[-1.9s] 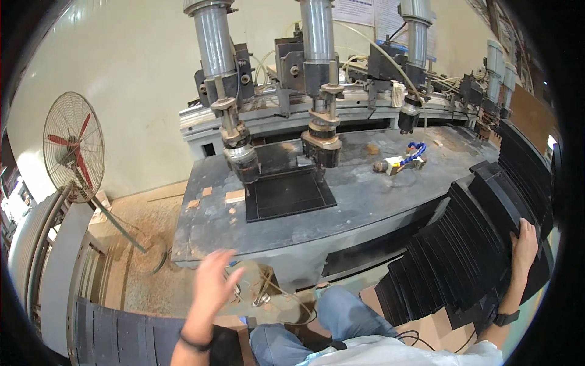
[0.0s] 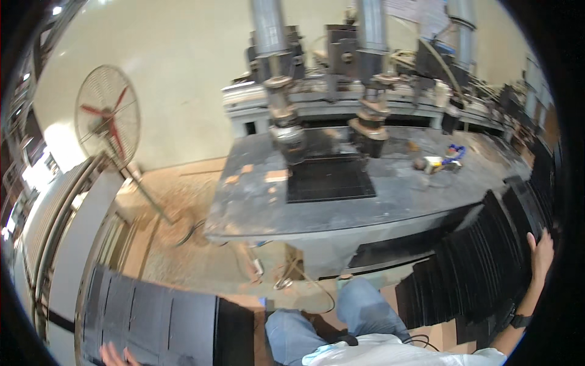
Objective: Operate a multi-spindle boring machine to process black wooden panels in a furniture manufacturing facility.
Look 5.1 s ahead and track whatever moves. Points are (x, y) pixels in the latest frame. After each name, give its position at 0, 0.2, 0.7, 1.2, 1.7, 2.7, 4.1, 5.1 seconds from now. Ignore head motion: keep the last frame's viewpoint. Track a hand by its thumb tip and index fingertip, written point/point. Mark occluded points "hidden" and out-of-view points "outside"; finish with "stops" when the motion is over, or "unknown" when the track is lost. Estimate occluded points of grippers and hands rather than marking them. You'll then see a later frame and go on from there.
black wooden panel: (329, 180) (329, 180) (317, 216) (179, 349) outside hidden hidden hidden
black wooden panel: (527, 210) (531, 216) (370, 194) (326, 177) (327, 180) (324, 193) hidden hidden
black wooden panel: hidden hidden (515, 220) hidden hidden (415, 198) (329, 180) (297, 280)
black wooden panel: hidden hidden hidden hidden hidden (531, 214) (531, 214) (345, 184)
left hand: (126, 348)/(113, 345) (255, 251)/(247, 232) (333, 248)/(326, 227) outside unknown

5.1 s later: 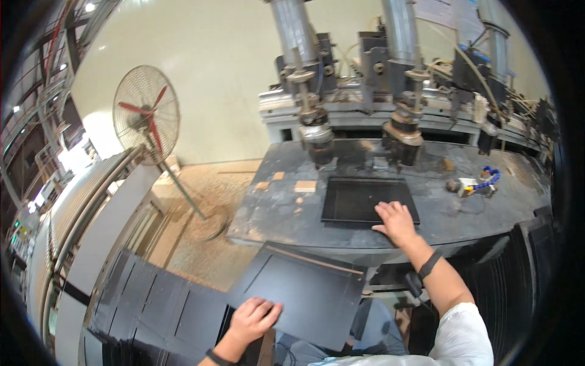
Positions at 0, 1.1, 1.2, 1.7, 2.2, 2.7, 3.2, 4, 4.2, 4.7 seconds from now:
black wooden panel: (368, 201) (358, 193) (358, 193) (344, 205) (230, 321) (82, 360) hidden hidden hidden hidden
black wooden panel: hidden (545, 256) (542, 260) (423, 221) (356, 191) (355, 192) (355, 192) (326, 278) (220, 321) (76, 357)
black wooden panel: hidden hidden hidden (539, 270) (539, 270) (539, 270) (539, 270) (372, 198) (354, 194) (358, 190)
left hand: (271, 314)/(279, 306) (125, 318)/(111, 308) (192, 283)/(178, 266) (364, 236)/(352, 214) (207, 343)/(209, 337) outside (150, 306)/(141, 295) (301, 294)/(309, 286) (202, 344)/(202, 339) outside/(76, 364)

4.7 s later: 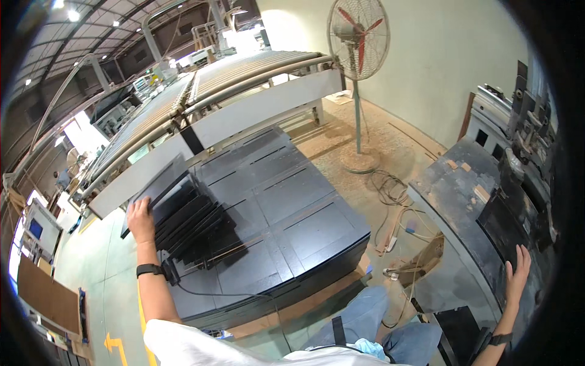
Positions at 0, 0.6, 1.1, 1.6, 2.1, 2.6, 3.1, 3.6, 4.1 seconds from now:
black wooden panel: (503, 229) (503, 229) (483, 231) (346, 238) (158, 191) hidden hidden hidden hidden
black wooden panel: hidden hidden (524, 284) (503, 230) (503, 230) (503, 230) (497, 235) (391, 253) (151, 193)
left hand: (150, 207)/(147, 198) (381, 215)/(387, 199) (479, 274)/(489, 253) (310, 246)/(315, 244) (152, 207)/(148, 198) (330, 202)/(334, 179) (489, 274)/(495, 243) (350, 254)/(354, 254) (143, 210)/(140, 200)

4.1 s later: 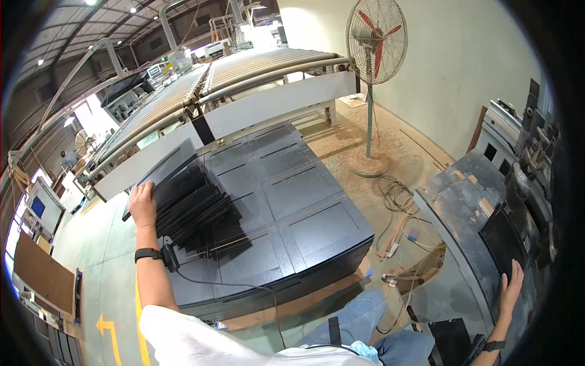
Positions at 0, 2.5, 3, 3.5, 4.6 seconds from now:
black wooden panel: hidden hidden (531, 267) (484, 288) (174, 164)
black wooden panel: hidden hidden hidden (513, 275) (506, 249)
left hand: (153, 192)/(151, 182) (166, 181)/(158, 171) (484, 265)/(494, 243) (434, 291)/(450, 287) (169, 183)/(161, 176)

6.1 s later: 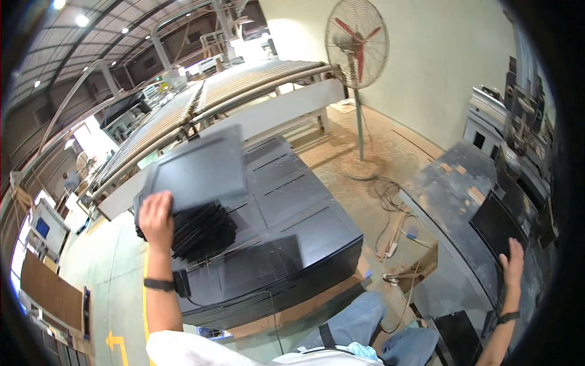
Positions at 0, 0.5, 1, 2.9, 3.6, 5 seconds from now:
black wooden panel: (194, 174) (160, 184) hidden hidden hidden hidden
black wooden panel: hidden hidden hidden (510, 237) (446, 278) hidden
left hand: (167, 208)/(169, 196) (151, 198)/(149, 192) (476, 248)/(484, 229) (426, 228)/(437, 209) (401, 277)/(413, 274) (441, 237)/(452, 221)

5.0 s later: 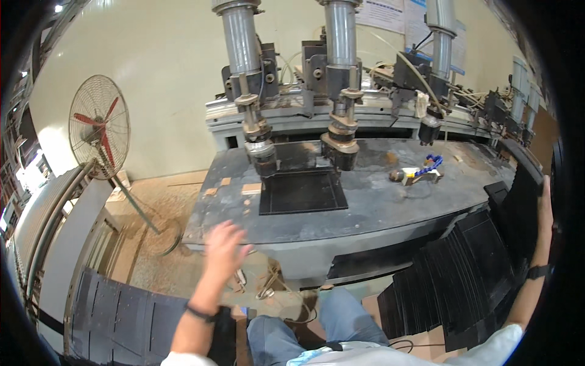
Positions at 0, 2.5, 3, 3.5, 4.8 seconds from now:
black wooden panel: hidden hidden (515, 169) (493, 124) (300, 192)

